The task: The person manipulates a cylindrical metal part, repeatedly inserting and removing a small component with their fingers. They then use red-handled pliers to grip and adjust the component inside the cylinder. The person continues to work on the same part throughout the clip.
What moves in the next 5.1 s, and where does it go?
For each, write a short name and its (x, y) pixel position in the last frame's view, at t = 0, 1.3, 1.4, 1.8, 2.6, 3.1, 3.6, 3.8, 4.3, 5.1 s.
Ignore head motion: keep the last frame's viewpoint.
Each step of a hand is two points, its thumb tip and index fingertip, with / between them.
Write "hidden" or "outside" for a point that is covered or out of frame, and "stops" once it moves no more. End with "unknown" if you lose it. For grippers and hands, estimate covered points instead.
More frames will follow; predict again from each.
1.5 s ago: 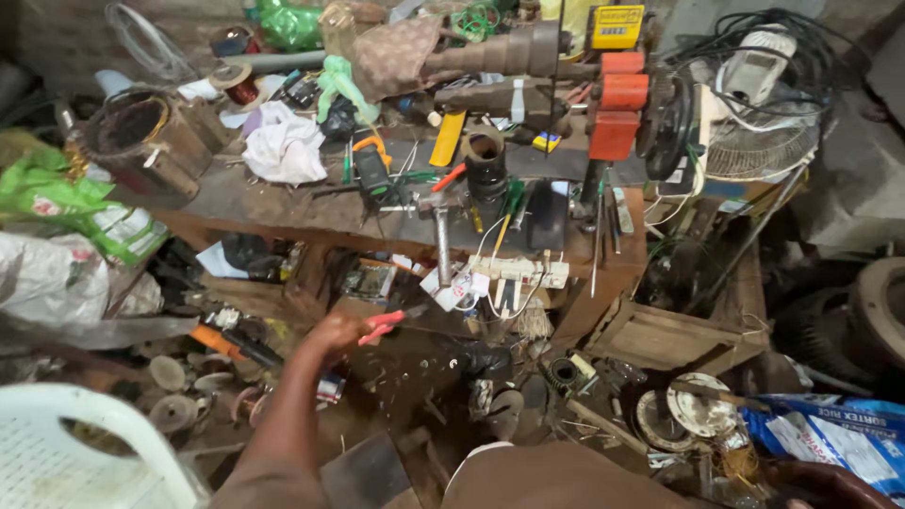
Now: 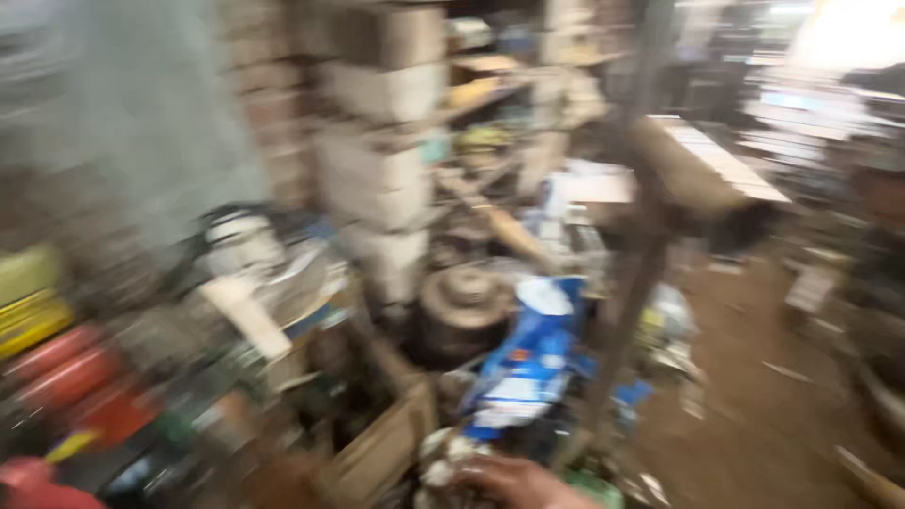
red-handled pliers: (31, 484) (809, 271) (805, 274) (780, 263) (789, 274) (773, 273) (748, 256) (779, 284) (778, 286) (790, 314)
metal cylinder housing: (700, 177) (751, 133) (746, 159) (739, 162) (755, 163) (731, 175) (694, 162) (728, 176) (736, 171) (741, 166)
left hand: (241, 394)/(263, 395) (823, 156)/(793, 148) (818, 160)/(788, 161) (812, 167)/(788, 166) (796, 186)/(798, 184) (752, 192)/(764, 197) (726, 176)/(732, 179) (757, 182)/(765, 185) (774, 177)/(773, 182) (787, 164)/(776, 160)
right hand: (473, 505)/(444, 459) (838, 322)/(782, 279) (837, 317)/(778, 272) (803, 294)/(753, 265) (782, 324)/(791, 293) (781, 325)/(788, 288) (762, 316)/(770, 262) (764, 336)/(758, 322) (774, 339)/(782, 286) (838, 371)/(778, 323)

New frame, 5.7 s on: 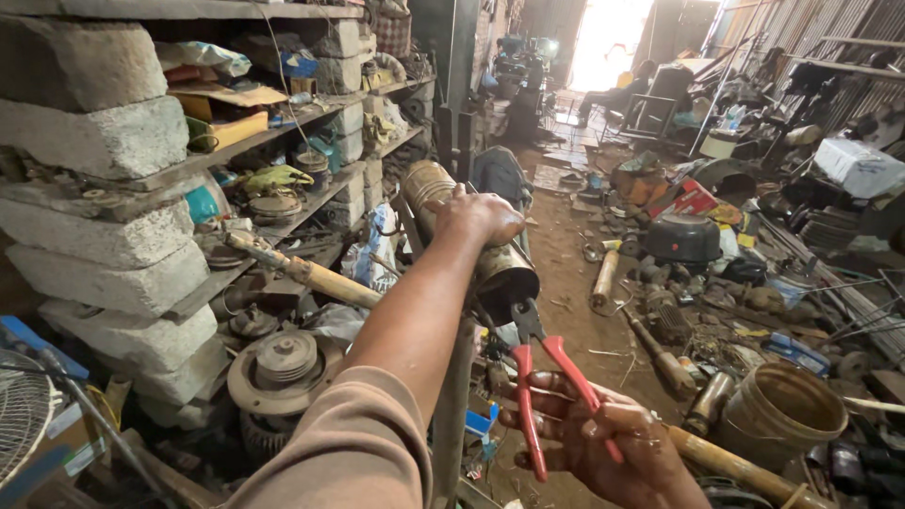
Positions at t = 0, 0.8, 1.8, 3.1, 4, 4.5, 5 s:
red-handled pliers: (546, 370) (569, 359) (544, 362) (536, 367) (541, 372) (546, 362) (546, 367)
left hand: (531, 219)/(508, 209) (517, 224)/(507, 214) (502, 233)/(506, 237) (517, 226)/(508, 221) (502, 229)/(506, 228) (506, 222)/(502, 218) (507, 219)/(503, 216)
right hand: (594, 435)/(531, 384) (640, 386)/(549, 356) (579, 378)/(530, 358) (575, 394)/(525, 359) (590, 402)/(518, 371) (570, 371)/(528, 350) (563, 400)/(534, 356)

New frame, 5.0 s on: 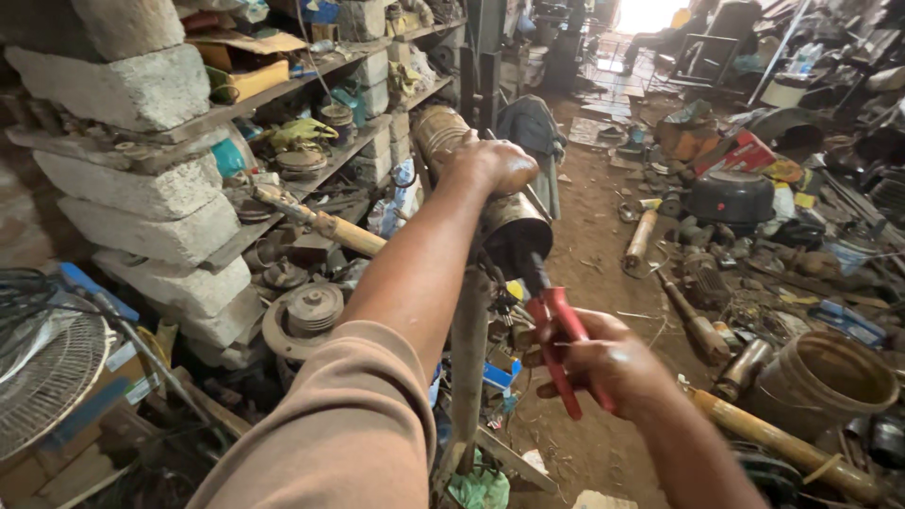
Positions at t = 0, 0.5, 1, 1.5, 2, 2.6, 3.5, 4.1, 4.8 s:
red-handled pliers: (556, 322) (540, 308) (536, 320) (571, 375) (569, 371) (539, 314) (514, 303) (544, 320) (530, 310)
left hand: (522, 166)/(519, 164) (511, 176)/(520, 179) (511, 177)/(519, 182) (515, 162)/(511, 161) (507, 214)/(496, 215) (558, 145)/(522, 156) (536, 180)/(526, 173) (537, 178)/(521, 169) (539, 183)/(525, 163)
right hand: (570, 356)/(544, 311) (591, 316)/(519, 307) (532, 333)/(513, 310) (598, 419)/(543, 357) (608, 431)/(547, 351) (584, 333)/(513, 296) (519, 339)/(516, 319) (588, 339)/(521, 307) (566, 324)/(504, 295)

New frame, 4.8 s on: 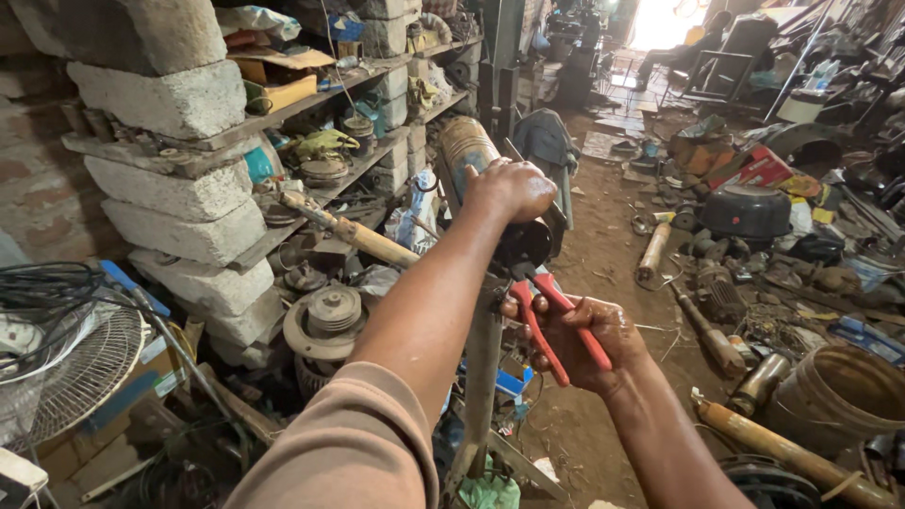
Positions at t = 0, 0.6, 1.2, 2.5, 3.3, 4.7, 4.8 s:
red-handled pliers: (544, 305) (575, 317) (549, 294) (562, 304) (542, 313) (541, 297) (537, 297)
right hand: (578, 318)/(521, 291) (627, 335)/(554, 303) (591, 297)/(534, 276) (612, 302)/(554, 277) (559, 340)/(525, 307) (583, 296)/(526, 274) (574, 295)/(521, 275)

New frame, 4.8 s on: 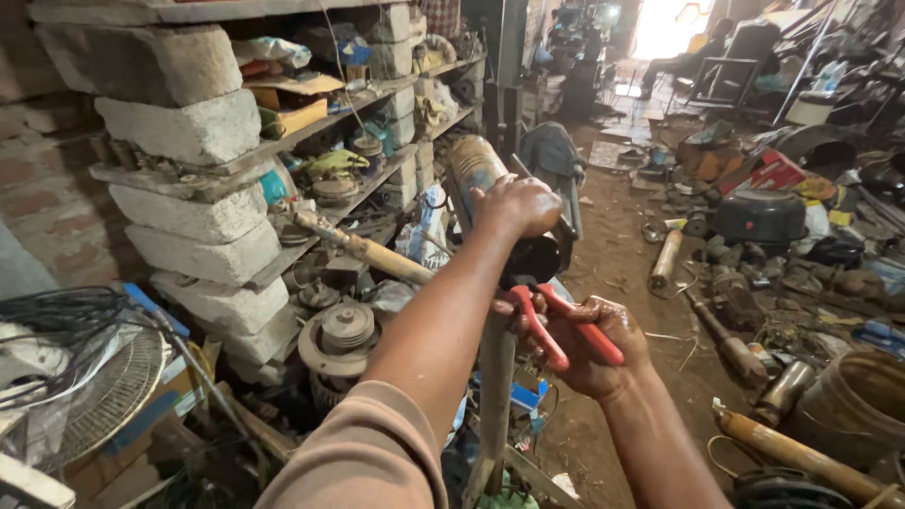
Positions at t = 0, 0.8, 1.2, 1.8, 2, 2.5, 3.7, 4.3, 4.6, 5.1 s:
red-handled pliers: (544, 308) (594, 346) (585, 370) (522, 326) (535, 320) (612, 347) (618, 376) (589, 373) (579, 351) (584, 338)
metal cylinder housing: (502, 206) (505, 205) (503, 206) (501, 208) (499, 209) (498, 205) (515, 216) (512, 213) (518, 221) (528, 219)
left hand: (556, 204)/(548, 191) (553, 204)/(546, 193) (545, 201)/(539, 194) (547, 202)/(540, 190) (541, 203)/(534, 194) (503, 237)/(466, 204) (505, 254)/(503, 204) (579, 270)/(536, 238) (608, 240)/(545, 230) (621, 235)/(562, 223)
right hand: (581, 305)/(529, 287) (617, 390)/(580, 342) (579, 370)/(562, 360) (517, 318)/(514, 318) (524, 319)/(527, 325) (607, 356)/(587, 325) (640, 412)/(590, 363) (620, 440)/(571, 369) (619, 389)/(566, 333) (625, 361)/(559, 315)

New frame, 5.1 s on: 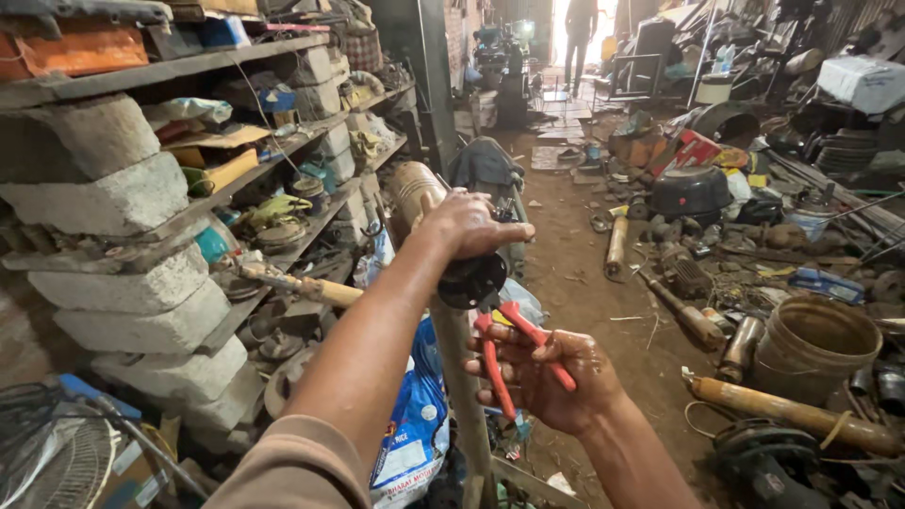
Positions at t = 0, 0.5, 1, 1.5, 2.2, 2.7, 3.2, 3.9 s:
red-handled pliers: (506, 336) (499, 332) (503, 332) (505, 342) (511, 321) (512, 327) (514, 340) (510, 318)
left hand: (530, 231)/(480, 229) (525, 234)/(496, 227) (518, 247)/(496, 231) (519, 247)/(498, 238) (521, 247)/(498, 235) (525, 248)/(499, 230) (519, 244)/(494, 226) (516, 245)/(492, 231)
right hand: (544, 351)/(482, 320) (521, 341)/(500, 331) (511, 343)/(491, 327) (509, 383)/(488, 347) (540, 331)/(487, 318) (521, 361)/(511, 335) (538, 367)/(494, 333) (507, 325)/(484, 315)

